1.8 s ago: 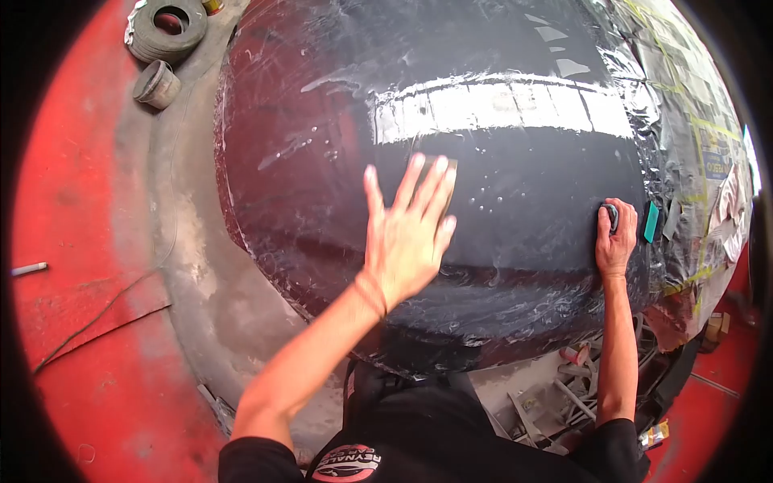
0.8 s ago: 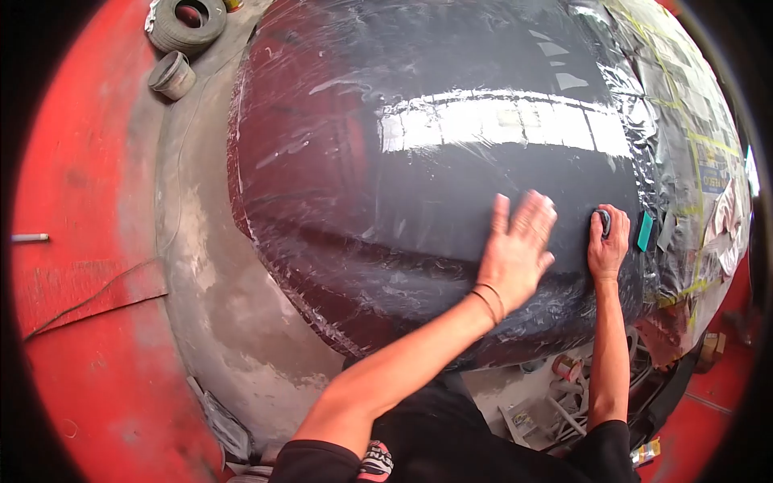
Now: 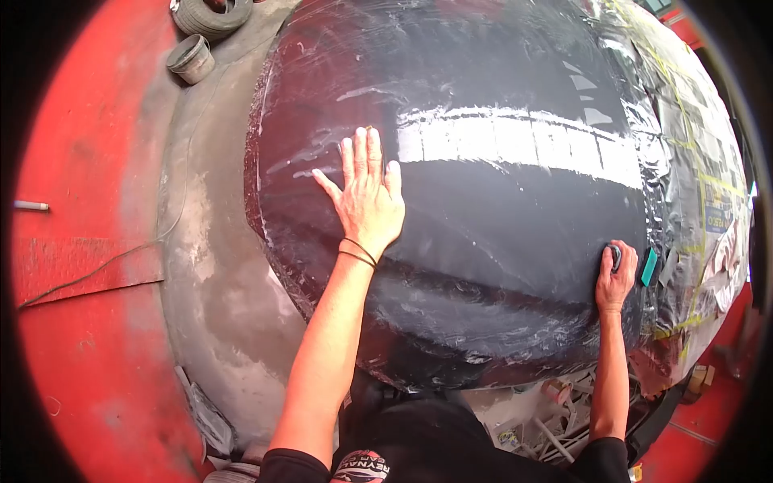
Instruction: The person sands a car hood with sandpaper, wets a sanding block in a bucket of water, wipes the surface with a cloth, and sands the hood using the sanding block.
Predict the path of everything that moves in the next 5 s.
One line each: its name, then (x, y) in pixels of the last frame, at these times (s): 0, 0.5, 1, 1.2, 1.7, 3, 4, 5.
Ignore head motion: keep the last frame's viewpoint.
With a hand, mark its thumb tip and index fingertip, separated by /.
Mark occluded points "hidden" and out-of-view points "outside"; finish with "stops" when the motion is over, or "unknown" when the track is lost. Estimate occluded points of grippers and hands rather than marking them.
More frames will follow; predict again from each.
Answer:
small folded sandpaper: (492, 190) (441, 156) (448, 192) (445, 175) (444, 201) (441, 189) (443, 194) (479, 192)

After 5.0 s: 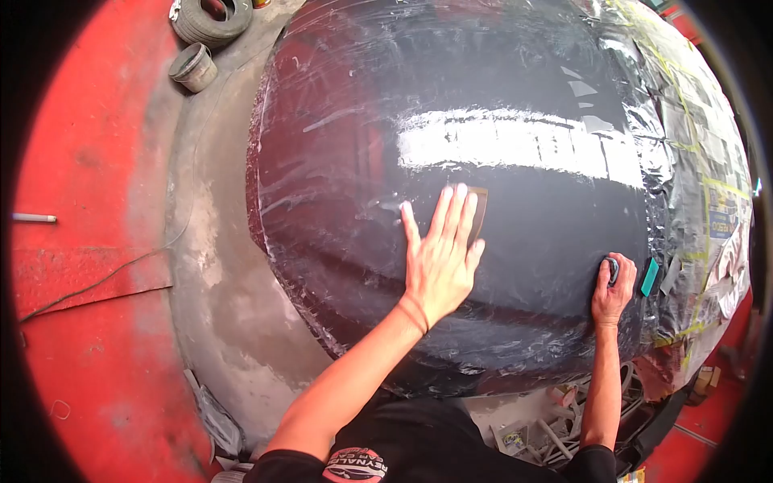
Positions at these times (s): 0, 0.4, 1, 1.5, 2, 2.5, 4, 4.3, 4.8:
small folded sandpaper: (470, 211) (425, 170) (404, 169) (471, 239) (509, 55) hidden (476, 230) (442, 237) (384, 249)
blue cloth: (612, 270) (612, 270) (612, 270) (612, 270) (612, 271) (611, 270) (611, 270) (576, 250) (495, 207)
left hand: (478, 243)/(469, 195) (456, 213)/(445, 169) (438, 207)/(417, 165) (485, 267)/(470, 218) (527, 85)/(519, 59) (547, 72)/(544, 54) (479, 252)/(473, 207) (381, 217)/(350, 191) (411, 265)/(381, 233)

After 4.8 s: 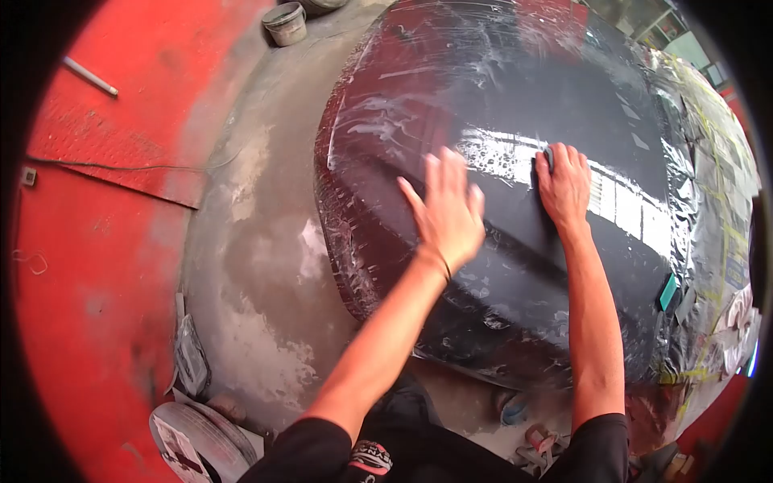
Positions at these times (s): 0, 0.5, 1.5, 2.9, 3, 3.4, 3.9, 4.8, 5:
small folded sandpaper: (449, 167) (419, 151) (391, 118) (353, 132) (414, 154) (392, 157) (453, 180) (496, 87) (495, 45)
blue cloth: (548, 159) (556, 175) stops
left hand: (469, 187)/(450, 153) (426, 175)/(424, 138) (394, 136)/(397, 105) (382, 146)/(362, 126) (427, 178)/(405, 147) (413, 163)/(384, 146) (449, 201)/(449, 163) (503, 103)/(509, 79) (496, 59)/(499, 43)
right hand: (537, 155)/(548, 154) (552, 171)/(560, 160) stops

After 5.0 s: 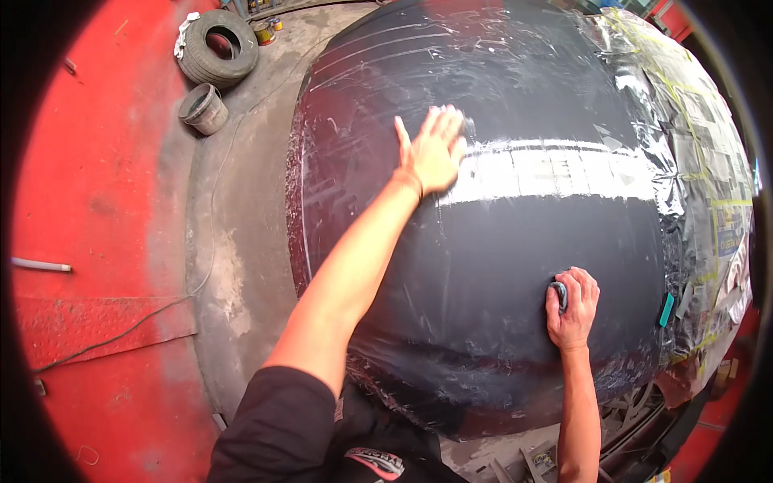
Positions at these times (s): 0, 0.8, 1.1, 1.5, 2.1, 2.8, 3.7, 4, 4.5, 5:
small folded sandpaper: (457, 127) (370, 158) (342, 145) (320, 162) (316, 177) (316, 159) (419, 197) (459, 224) (486, 239) (477, 235)
left hand: (463, 150)/(459, 119) (376, 177)/(370, 145) (355, 162)/(345, 135) (332, 183)/(324, 156) (322, 190)/(319, 160) (328, 186)/(320, 159) (427, 229)/(436, 192) (461, 256)/(464, 216) (490, 272)/(491, 231) (479, 272)/(483, 231)

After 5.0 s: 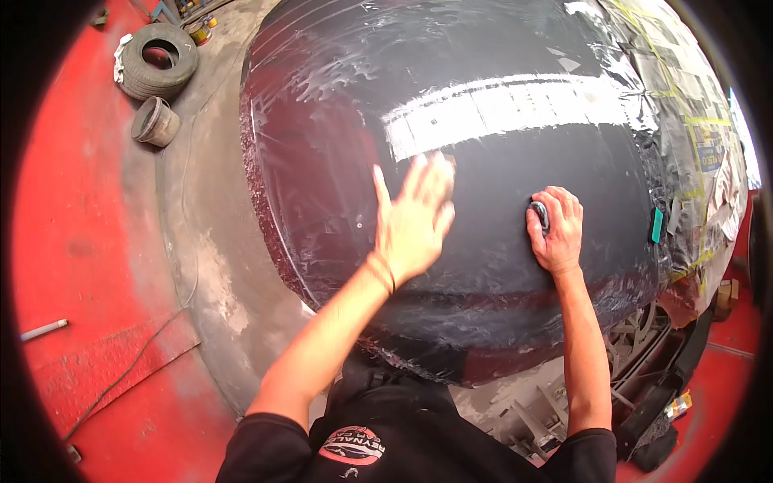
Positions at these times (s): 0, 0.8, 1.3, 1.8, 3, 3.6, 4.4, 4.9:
small folded sandpaper: (441, 169) (509, 254) (436, 265) hidden hidden hidden hidden hidden
blue cloth: (540, 216) (546, 214) hidden hidden (574, 371) (541, 341) stops
teal sanding block: (657, 225) (657, 225) (657, 225) (657, 222) (605, 361) (566, 323) (549, 328) (564, 345)
yellow-backed gray sandpaper sheet: hidden hidden hidden hidden (534, 314) (534, 314) (534, 314) (523, 328)
left hand: (450, 206)/(446, 164) (505, 280)/(504, 240) (444, 292)/(428, 259) (432, 254)/(410, 226) (580, 363)/(580, 363) (553, 332)/(544, 330) (553, 333)/(547, 330) (556, 334)/(553, 333)
right hand: (533, 212)/(539, 198) (537, 208)/(544, 198) (550, 262)/(558, 259) (648, 233)/(661, 233) (597, 366)/(594, 363) (560, 323)/(564, 324) (541, 332)/(540, 330) (553, 347)/(551, 343)

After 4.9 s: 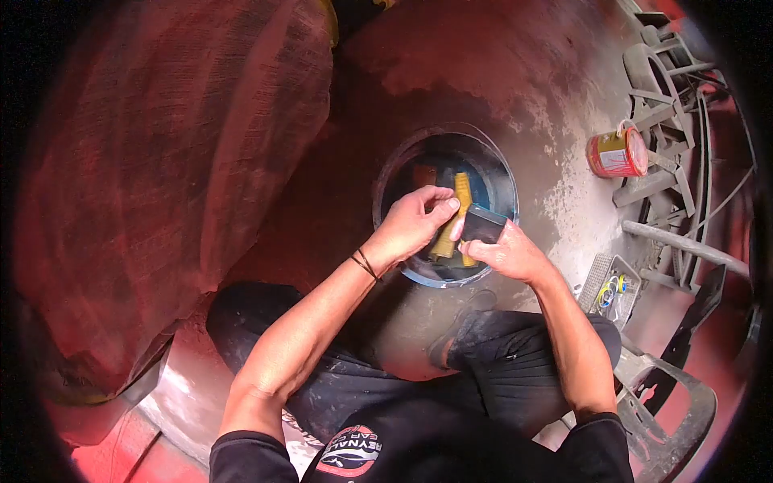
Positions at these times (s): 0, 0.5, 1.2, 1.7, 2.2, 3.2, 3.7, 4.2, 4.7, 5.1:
blue cloth: (426, 225) (449, 239) stops
teal sanding block: (483, 226) (491, 201) (499, 181) (499, 181) (499, 181) (499, 181) (499, 181) (499, 181) (499, 181) hidden
yellow-backed gray sandpaper sheet: (453, 217) (416, 203) (426, 210) (440, 214) (433, 224) (471, 191) (428, 214) (435, 186) (434, 179) (413, 204)
left hand: (455, 199)/(452, 199) (423, 186)/(432, 181) (470, 206)/(470, 199) (464, 201)/(456, 184) (459, 184)/(454, 182) (418, 218)/(433, 167) (489, 215)/(468, 182) (440, 178)/(431, 181) (431, 184)/(434, 193) (437, 196)/(431, 171)
right hand: (468, 247)/(459, 236) (479, 227)/(486, 198) (463, 219)/(460, 222) (488, 194)/(487, 195) (476, 190)/(473, 195) (513, 168)/(516, 165) (458, 193)/(453, 187) (487, 180)/(483, 193) (486, 178)/(475, 185) (468, 193)/(463, 181)

